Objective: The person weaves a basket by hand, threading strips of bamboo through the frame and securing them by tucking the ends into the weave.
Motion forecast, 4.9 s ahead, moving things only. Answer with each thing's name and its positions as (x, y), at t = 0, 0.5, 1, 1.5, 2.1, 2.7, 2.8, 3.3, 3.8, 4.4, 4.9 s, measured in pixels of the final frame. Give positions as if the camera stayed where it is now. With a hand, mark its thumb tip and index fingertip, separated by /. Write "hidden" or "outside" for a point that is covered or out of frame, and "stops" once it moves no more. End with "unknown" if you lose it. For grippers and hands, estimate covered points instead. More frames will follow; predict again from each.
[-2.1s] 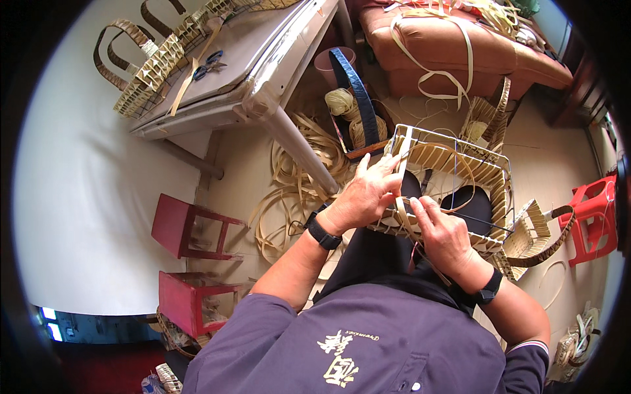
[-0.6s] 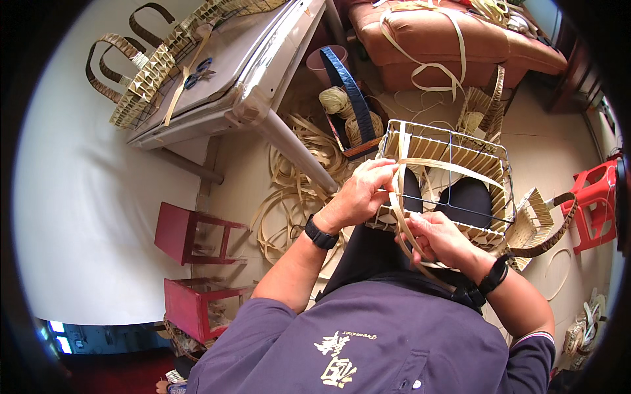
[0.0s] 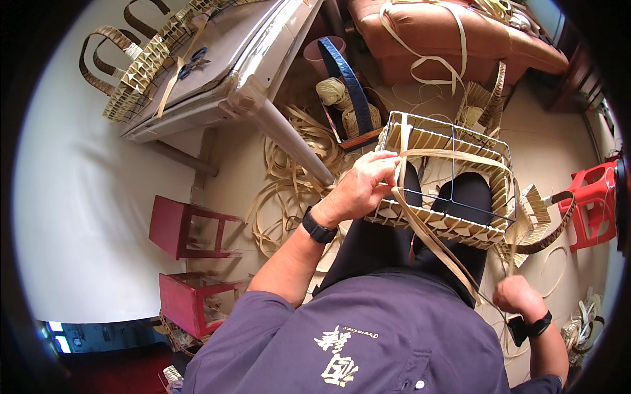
long bamboo strip: (422, 229) (407, 222) (420, 229) (402, 217) (419, 228) (404, 218) (403, 215) (418, 232) (398, 218) (422, 228) (412, 230)
left hand: (394, 193)/(407, 179) (392, 192)/(408, 173) (399, 198)/(400, 195) (389, 194)/(409, 172) (395, 196)/(397, 192) (393, 194)/(411, 171) (392, 193)/(409, 169) (397, 193)/(416, 171) (382, 194)/(403, 171) (392, 196)/(399, 192) (392, 194)/(397, 195)
right hand: (507, 305)/(511, 308) (427, 234)/(422, 236) (488, 287)/(490, 290) (408, 239)/(407, 239) (499, 291)/(504, 295) (422, 251)/(418, 245) (412, 250)/(410, 247) (492, 248)/(504, 245) (411, 221)/(390, 227) (489, 296)/(490, 299) (441, 255)/(441, 242)

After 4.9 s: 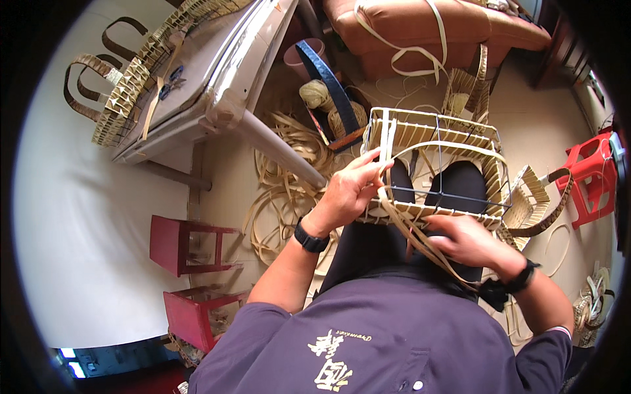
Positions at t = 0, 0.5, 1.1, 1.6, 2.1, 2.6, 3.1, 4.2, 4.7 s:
long bamboo strip: (406, 226) (421, 225) (386, 208) (412, 230) (388, 215) (391, 211) (416, 229) (420, 232) (390, 215)
left hand: (382, 192)/(387, 192) (391, 195)/(386, 197) (380, 194)/(380, 193) (391, 192)/(389, 193) (383, 192)/(382, 192) (387, 193)/(404, 170) (388, 195)/(395, 182) (389, 193)/(398, 187) (380, 195)/(391, 184)
right hand: (439, 247)/(437, 234) (503, 279)/(505, 281) (400, 232)/(400, 233) (528, 295)/(531, 295) (397, 237)/(397, 236) (389, 248)/(392, 236) (517, 280)/(515, 282) (532, 280)/(535, 283) (412, 243)/(414, 240)

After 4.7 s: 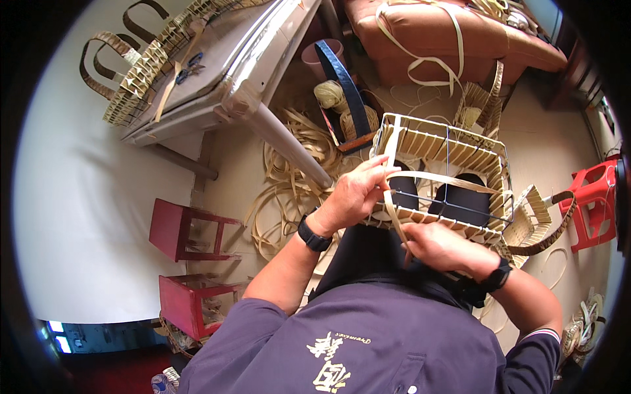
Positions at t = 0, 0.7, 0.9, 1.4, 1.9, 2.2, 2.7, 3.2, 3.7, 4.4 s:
long bamboo strip: (395, 220) (423, 228) (405, 220) (425, 227) (402, 222) (410, 227) (416, 227) (417, 229) (424, 232) (424, 227)
left hand: (389, 198)/(400, 189) (399, 200)/(402, 197) (392, 199)/(405, 191) (399, 202)/(398, 202) (393, 198)/(395, 196) (392, 203)/(398, 197) (397, 201)/(397, 201) (392, 202)/(392, 202) (396, 198)/(398, 197) (398, 201)/(400, 199)
right hand: (415, 249)/(416, 246) (510, 292)/(505, 286) (440, 254)/(440, 247) (522, 288)/(521, 289) (431, 252)/(429, 246) (476, 273)/(480, 276) (481, 288)/(481, 273) (480, 273)/(481, 276) (489, 287)/(486, 271) (508, 280)/(510, 284)

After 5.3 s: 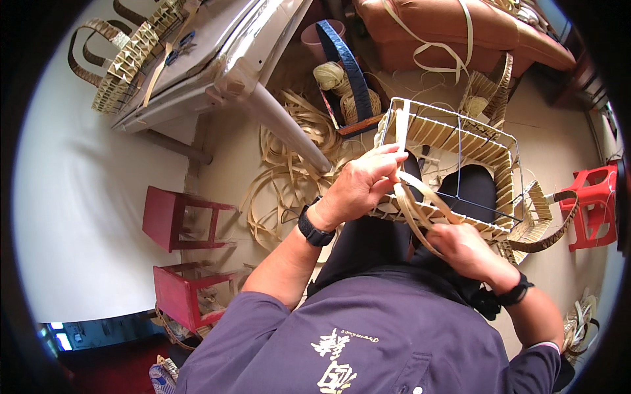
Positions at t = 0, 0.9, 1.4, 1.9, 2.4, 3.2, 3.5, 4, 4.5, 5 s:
long bamboo strip: (412, 212) (403, 209) (431, 219) (408, 212) (430, 223) (400, 212) (423, 219) (436, 215) (430, 219) (422, 227)
left hand: (399, 187)/(405, 184) (396, 186)/(401, 183) (405, 193)/(408, 192) (396, 189)/(404, 180) (395, 191)/(396, 189) (391, 188)/(397, 186) (396, 190)/(398, 189) (401, 188)/(417, 167) (400, 189)/(416, 172) (405, 190)/(408, 191)
right hand: (447, 246)/(445, 246) (422, 237)/(425, 219) (534, 301)/(534, 305) (457, 248)/(449, 234) (507, 295)/(509, 299) (429, 254)/(430, 248) (501, 290)/(505, 292) (516, 277)/(517, 275) (472, 262)/(470, 247) (520, 295)/(523, 296)

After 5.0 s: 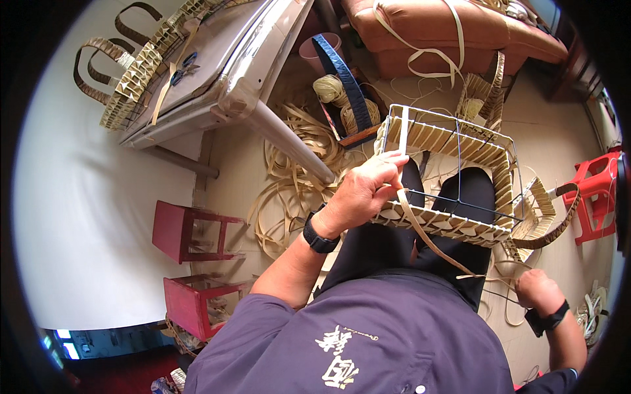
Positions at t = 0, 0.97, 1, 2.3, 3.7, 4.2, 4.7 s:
long bamboo strip: (419, 230) (440, 160) (439, 160) (440, 167) (417, 226) (443, 251) (515, 166)
left hand: (399, 196)/(402, 196) (409, 208)/(417, 198) (408, 208)/(417, 198) (402, 213)/(404, 204) (404, 207)/(405, 202) (406, 206)/(407, 201) (420, 203)/(416, 205)
right hand: (524, 289)/(526, 290) (488, 134)/(478, 132) (488, 134)/(479, 132) (422, 229)/(411, 202) (438, 284)/(436, 274) (525, 388)/outside (611, 190)/(612, 173)

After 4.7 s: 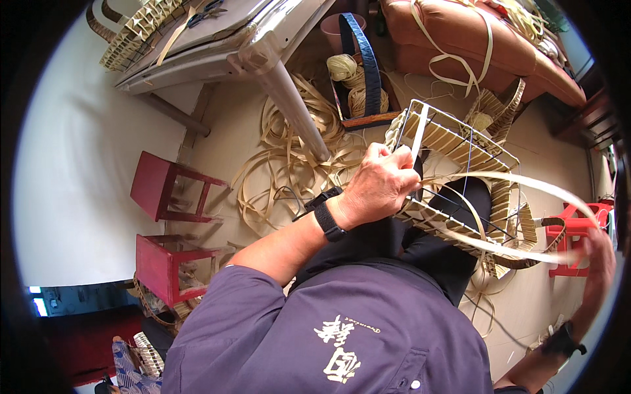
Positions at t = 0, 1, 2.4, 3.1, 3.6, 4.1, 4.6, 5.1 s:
wire-frame woven basket: (456, 175) (443, 172) stops
long bamboo strip: (513, 179) (425, 226) (433, 196) (435, 174) (414, 231) (443, 240) (425, 177) (407, 237)
left hand: (417, 195)/(413, 196) (405, 194)/(401, 190) (408, 195)/(407, 192) (410, 195)/(408, 191) (407, 194)/(404, 191) (410, 194)/(407, 191) (406, 194)/(402, 191) (405, 192)/(401, 189)
right hand: (598, 224)/(601, 210) (441, 283)/(439, 282) (459, 227)/(458, 213) (417, 253)/(417, 220) (448, 284)/(440, 283) (502, 300)/(496, 298) (421, 253)/(419, 224) (434, 271)/(433, 275)

